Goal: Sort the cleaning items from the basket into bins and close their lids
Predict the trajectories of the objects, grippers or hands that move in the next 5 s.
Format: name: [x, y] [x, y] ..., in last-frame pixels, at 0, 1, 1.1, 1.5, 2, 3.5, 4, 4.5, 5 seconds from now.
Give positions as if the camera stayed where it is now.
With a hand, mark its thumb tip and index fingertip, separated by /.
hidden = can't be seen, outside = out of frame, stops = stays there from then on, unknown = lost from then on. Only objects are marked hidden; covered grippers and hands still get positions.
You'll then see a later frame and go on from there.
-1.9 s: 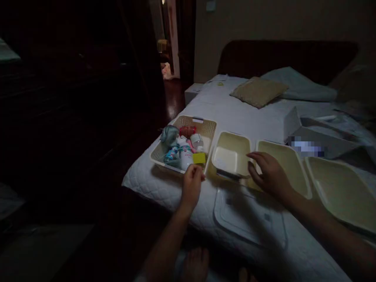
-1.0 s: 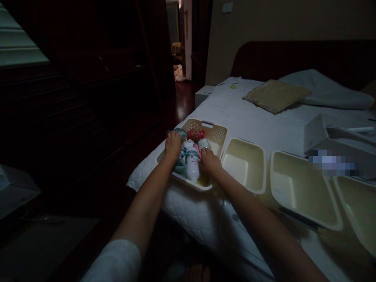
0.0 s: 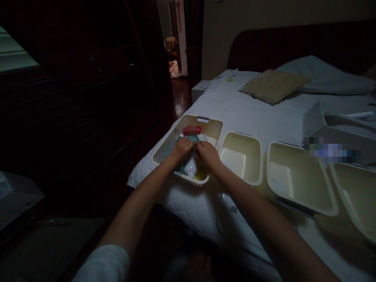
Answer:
green cleaning cloth: [193, 143] [225, 142] [231, 142] [254, 151] [272, 169] [277, 160] [302, 166] [293, 176] [282, 175]
left hand: [192, 146]/[193, 147] [224, 123]/[218, 130] [230, 121]/[224, 128] [262, 131]/[250, 133] [276, 140]/[262, 140] [236, 139]/[240, 137] [232, 128]/[226, 125] [263, 151]/[264, 135] [257, 146]/[255, 149]
right hand: [199, 149]/[196, 147] [239, 126]/[236, 124] [244, 126]/[241, 124] [280, 129]/[270, 123] [283, 135]/[278, 133] [321, 133]/[311, 133] [361, 140]/[345, 141] [294, 143]/[288, 141] [297, 145]/[290, 143]

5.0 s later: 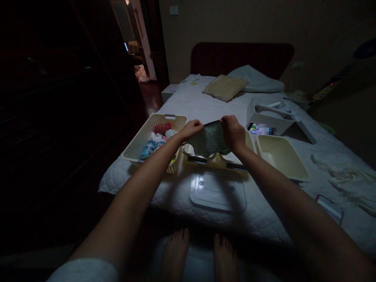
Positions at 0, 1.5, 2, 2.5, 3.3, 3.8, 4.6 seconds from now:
green cleaning cloth: [211, 139] [213, 140] [216, 136] [216, 123] [209, 141] [205, 146] [203, 147]
left hand: [203, 127]/[202, 129] [207, 133]/[210, 126] [193, 129]/[192, 127] [189, 97]/[186, 98] [197, 114]/[193, 117] [211, 118]/[206, 123] [210, 122]/[209, 124]
right hand: [222, 121]/[221, 121] [220, 122]/[219, 122] [248, 114]/[246, 117] [260, 100]/[258, 106] [230, 117]/[235, 119] [213, 119]/[212, 120] [211, 125]/[209, 122]

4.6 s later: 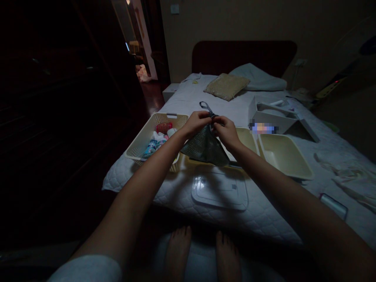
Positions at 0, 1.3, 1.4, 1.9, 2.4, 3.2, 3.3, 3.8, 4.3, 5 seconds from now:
green cleaning cloth: [206, 146] [215, 139] [216, 141] [214, 146] [209, 133] [201, 130] [203, 130] [207, 134] [208, 135] [209, 140]
left hand: [213, 121]/[212, 123] [202, 119]/[202, 105] [203, 118]/[200, 99] [218, 122]/[216, 124] [205, 105]/[205, 107] [176, 105]/[175, 111] [178, 106]/[176, 112] [181, 113]/[180, 118] unknown
right hand: [214, 124]/[212, 121] [231, 115]/[229, 114] [227, 118]/[225, 117] [219, 124]/[217, 124] [218, 134]/[216, 132] [229, 127]/[229, 130] [233, 125]/[232, 129] [238, 122]/[238, 129] [225, 129]/[229, 131] [212, 129]/[214, 128]

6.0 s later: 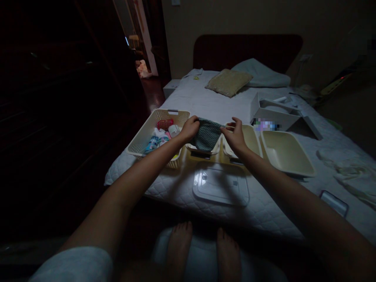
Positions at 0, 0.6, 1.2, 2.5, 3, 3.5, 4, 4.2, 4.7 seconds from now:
green cleaning cloth: [207, 135] [208, 136] [213, 133] [212, 131] [214, 133] [211, 137] [208, 138] stops
left hand: [198, 124]/[201, 123] [197, 127]/[199, 124] [202, 131]/[201, 129] [199, 135]/[201, 128] [201, 134]/[202, 128] [198, 133]/[197, 129] [196, 134]/[195, 128] [196, 133]/[195, 128] [199, 129]/[196, 129]
right hand: [221, 128]/[228, 118] [218, 129]/[217, 130] [223, 125]/[222, 126] [222, 138]/[221, 130] [222, 137]/[220, 132] [223, 139]/[221, 135] [221, 139]/[219, 135] [220, 139]/[218, 135] [221, 144]/[216, 139]

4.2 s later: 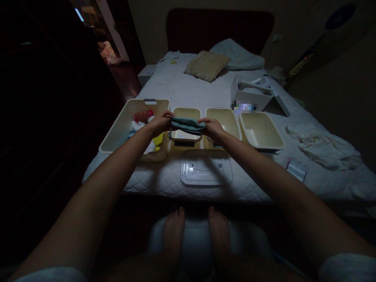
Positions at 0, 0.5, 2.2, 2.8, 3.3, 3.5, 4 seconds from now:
green cleaning cloth: [188, 126] [188, 127] [188, 118] [187, 123] stops
left hand: [175, 122]/[174, 116] [177, 117]/[174, 117] [181, 120]/[183, 112] [181, 120]/[183, 119] [182, 125]/[183, 126] [184, 127]/[184, 128] [183, 129]/[184, 126]
right hand: [200, 125]/[197, 122] [202, 130]/[197, 125] [195, 118]/[194, 115] [192, 120]/[192, 121] [192, 124]/[192, 126] [191, 125]/[191, 127] [191, 129]/[192, 127]

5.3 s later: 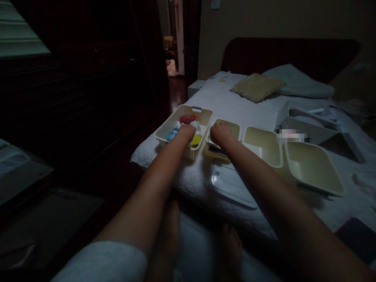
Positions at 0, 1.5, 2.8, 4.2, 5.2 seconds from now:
green cleaning cloth: hidden [179, 142] [179, 140] [189, 131] [201, 125]
left hand: [192, 134]/[193, 132] [174, 138]/[176, 136] [174, 138]/[174, 139] [194, 116]/[196, 116] [190, 113]/[190, 114]
right hand: [213, 133]/[213, 133] [188, 133]/[187, 134] [188, 136]/[187, 136] [196, 118]/[195, 117] [221, 117]/[216, 114]

